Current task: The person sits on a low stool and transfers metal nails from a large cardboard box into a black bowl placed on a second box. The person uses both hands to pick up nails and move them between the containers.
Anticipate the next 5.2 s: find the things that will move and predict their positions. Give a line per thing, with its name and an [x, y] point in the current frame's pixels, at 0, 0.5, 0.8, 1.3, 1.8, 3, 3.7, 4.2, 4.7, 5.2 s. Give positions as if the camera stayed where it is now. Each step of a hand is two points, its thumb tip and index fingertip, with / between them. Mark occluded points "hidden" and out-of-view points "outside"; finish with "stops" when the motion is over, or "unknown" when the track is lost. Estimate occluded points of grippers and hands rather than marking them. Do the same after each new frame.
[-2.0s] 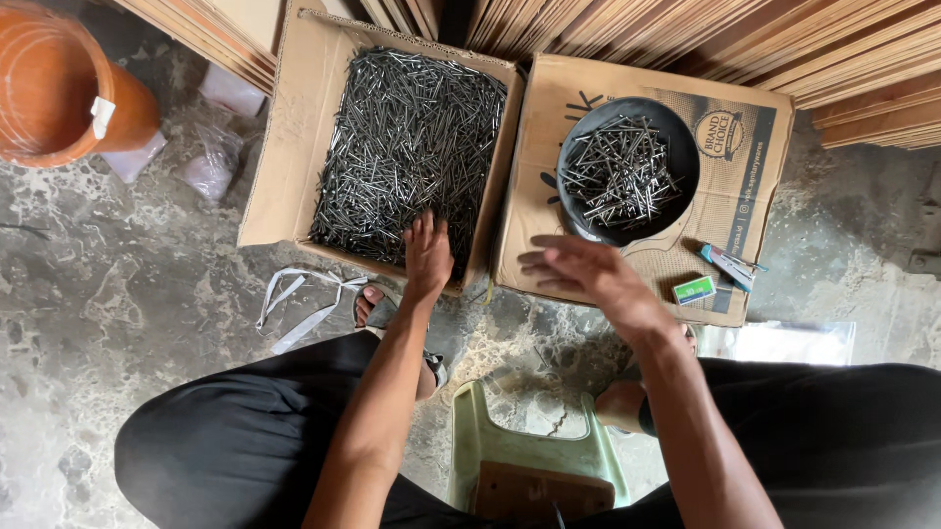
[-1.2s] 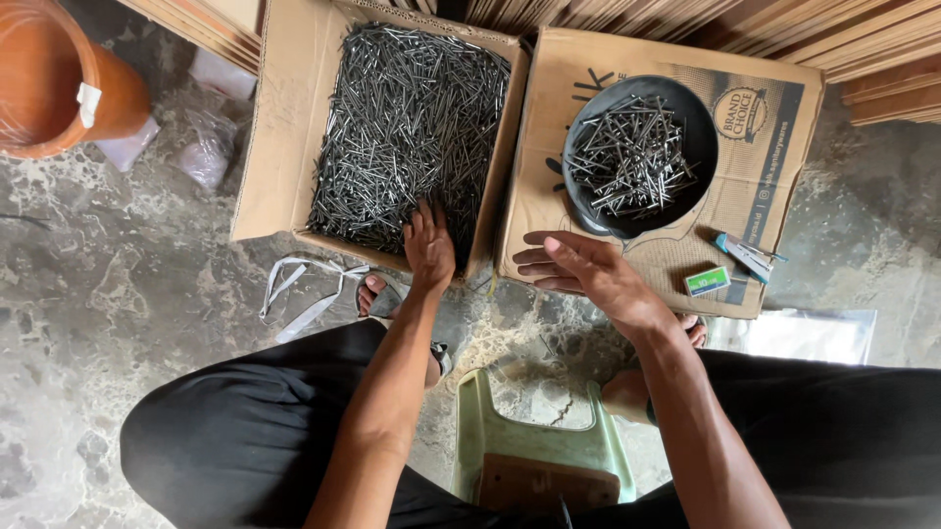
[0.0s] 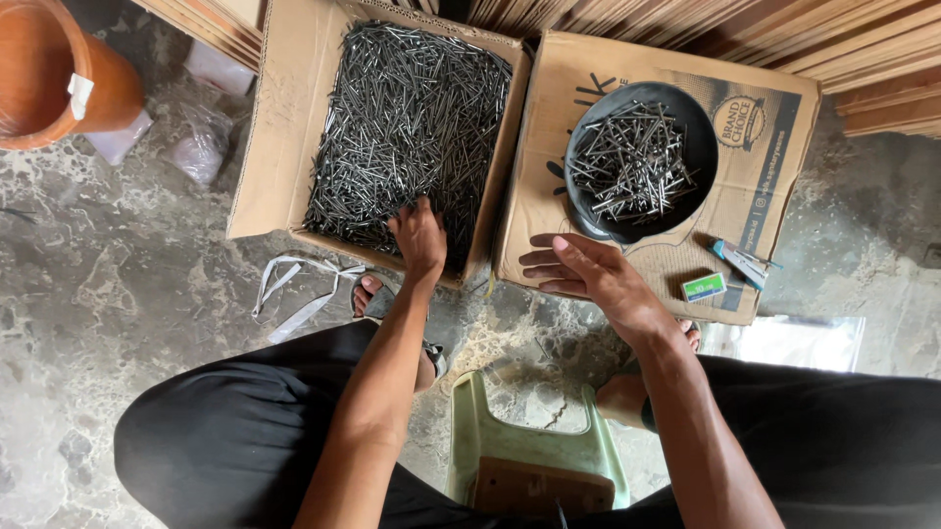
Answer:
small bunch of metal nails: hidden hidden [428, 217] [460, 216] [567, 262] [594, 269] hidden hidden hidden hidden
left hand: [438, 216]/[429, 211] [442, 220]/[437, 218] [430, 219]/[430, 219] [468, 214]/[463, 209] [572, 289]/[561, 288] [629, 289]/[626, 276] [452, 212]/[452, 203] [441, 231]/[439, 221] [440, 220]/[436, 206] [451, 232]/[437, 209]
right hand: [556, 241]/[530, 242] [561, 233]/[535, 239] [561, 237]/[534, 243] [530, 265]/[524, 246] [590, 228]/[538, 244] [617, 214]/[563, 236] [768, 188]/[647, 191] [637, 211]/[598, 202] [620, 205]/[589, 197] [619, 207]/[586, 201]

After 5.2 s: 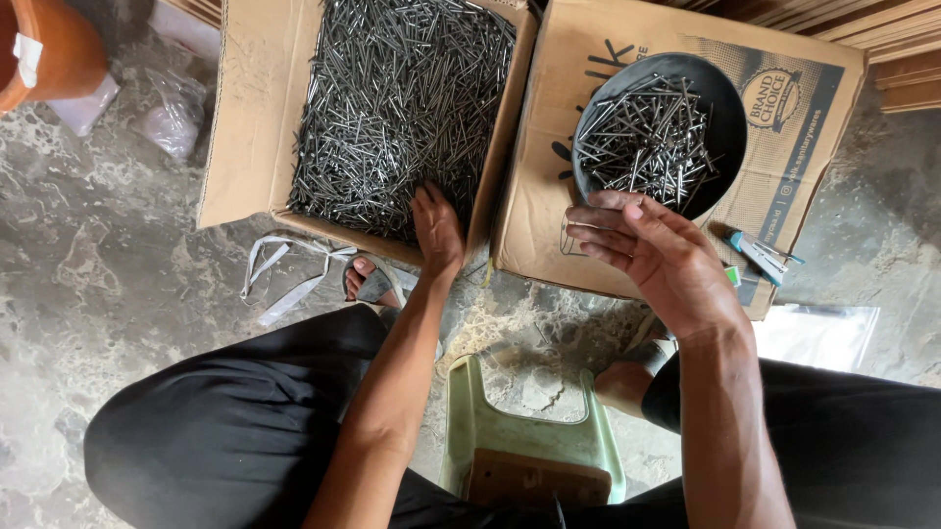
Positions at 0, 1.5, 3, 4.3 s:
small bunch of metal nails: hidden [434, 196] [587, 266] hidden
left hand: [446, 214]/[430, 189] [444, 192]/[436, 191] [573, 276]/[589, 256] [436, 227]/[436, 199]
right hand: [633, 209]/[595, 198] [613, 215]/[580, 202] [623, 249]/[575, 257] [631, 211]/[609, 197]

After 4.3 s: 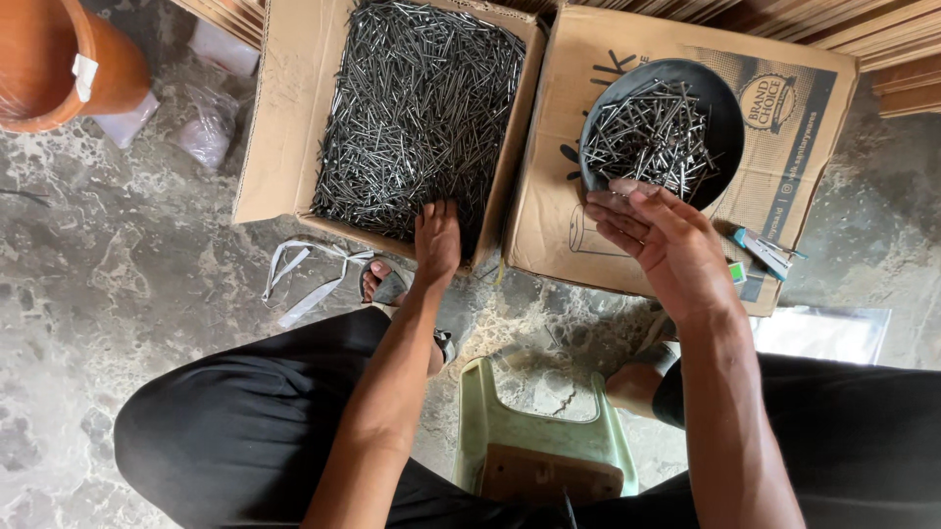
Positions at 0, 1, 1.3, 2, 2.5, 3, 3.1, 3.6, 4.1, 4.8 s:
small bunch of metal nails: hidden [452, 214] [447, 175] [629, 215] hidden hidden hidden hidden hidden hidden
left hand: [450, 230]/[451, 203] [453, 218]/[452, 209] [455, 175]/[455, 176] [626, 234]/[618, 220] [438, 179]/[437, 171] [458, 234]/[460, 206] [460, 233]/[464, 201] [462, 226]/[466, 207] [469, 227]/[462, 206] [434, 194]/[435, 191]
right hand: [636, 195]/[615, 184] [637, 201]/[617, 195] [605, 224]/[586, 211] [667, 193]/[603, 197] [718, 174]/[656, 172] [534, 271]/[518, 255] [527, 271]/[511, 257] [551, 245]/[535, 236] [550, 244]/[536, 233] [550, 261]/[534, 246]

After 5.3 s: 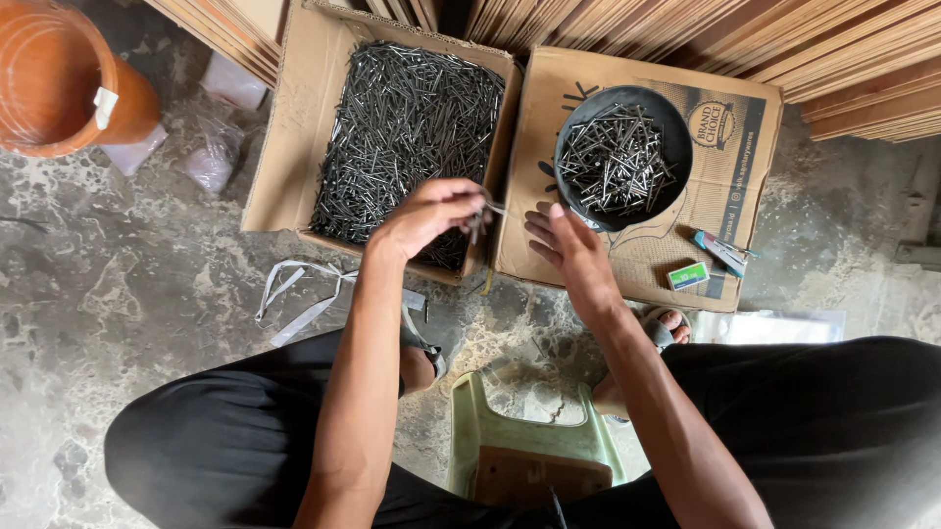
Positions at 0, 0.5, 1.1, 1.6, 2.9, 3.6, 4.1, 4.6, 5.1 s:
small bunch of metal nails: [481, 212] [534, 239] [526, 216] [539, 210] hidden hidden hidden hidden hidden
small bunch of metal nails: hidden hidden hidden hidden hidden hidden hidden [433, 218] [526, 185]
left hand: [482, 204]/[493, 201] [538, 236]/[548, 213] [533, 205]/[536, 178] [548, 199]/[550, 181] [442, 234]/[445, 222] [444, 240]/[439, 222] [458, 230]/[453, 224] [443, 221]/[443, 221] [526, 189]/[519, 175]
right hand: [555, 206]/[537, 207] [560, 206]/[523, 215] [703, 177]/[623, 172] [704, 173]/[684, 146] [726, 157]/[674, 153] [651, 221]/[611, 214] [634, 223]/[598, 222] [625, 220]/[592, 221] [554, 232]/[532, 230]

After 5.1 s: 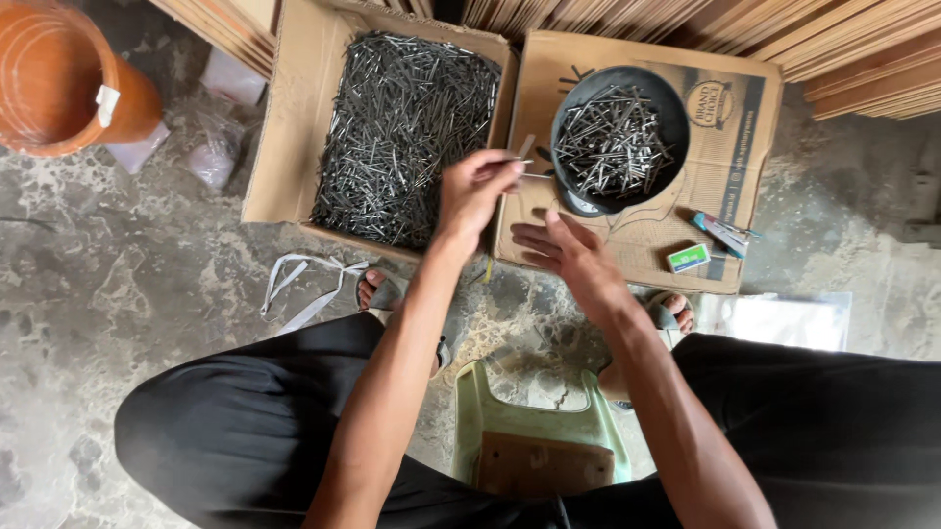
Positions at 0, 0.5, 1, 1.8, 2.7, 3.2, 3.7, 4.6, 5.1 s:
small bunch of metal nails: [522, 168] [617, 202] hidden hidden hidden hidden hidden hidden hidden
small bunch of metal nails: hidden hidden hidden hidden [439, 209] [425, 217] [569, 213] hidden hidden
left hand: [522, 171]/[515, 158] [617, 215]/[623, 200] [437, 207]/[441, 199] [446, 217]/[441, 216] [447, 208]/[442, 204] [430, 212]/[430, 209] [563, 232]/[581, 216] [432, 238]/[434, 223] [448, 245]/[450, 216]
right hand: [549, 212]/[529, 213] [642, 187]/[608, 183] [692, 156]/[645, 160] [607, 199]/[589, 186] [609, 195]/[588, 186] [579, 201]/[561, 192] [580, 194]/[551, 194] [616, 180]/[597, 162] [554, 212]/[541, 195]

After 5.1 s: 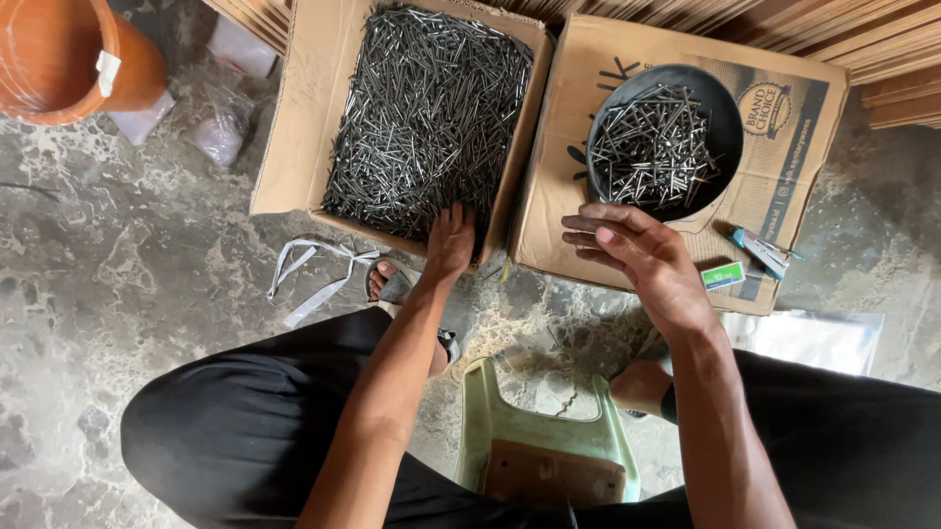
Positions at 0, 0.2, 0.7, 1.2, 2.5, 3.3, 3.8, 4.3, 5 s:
small bunch of metal nails: hidden hidden hidden [448, 204] [607, 166] [614, 205] hidden hidden hidden
left hand: [465, 237]/[470, 207] [462, 239]/[467, 210] [473, 238]/[477, 219] [454, 213]/[458, 204] [599, 183]/[593, 167] [618, 225]/[620, 192] [453, 200]/[457, 189] [459, 217]/[463, 196] [457, 222]/[451, 223]
right hand: [598, 230]/[583, 208] [600, 228]/[584, 206] [601, 225]/[586, 205] [604, 225]/[590, 208] [661, 197]/[646, 193] [641, 198]/[633, 193] [714, 179]/[701, 164] [726, 169]/[705, 152] [713, 179]/[682, 159]

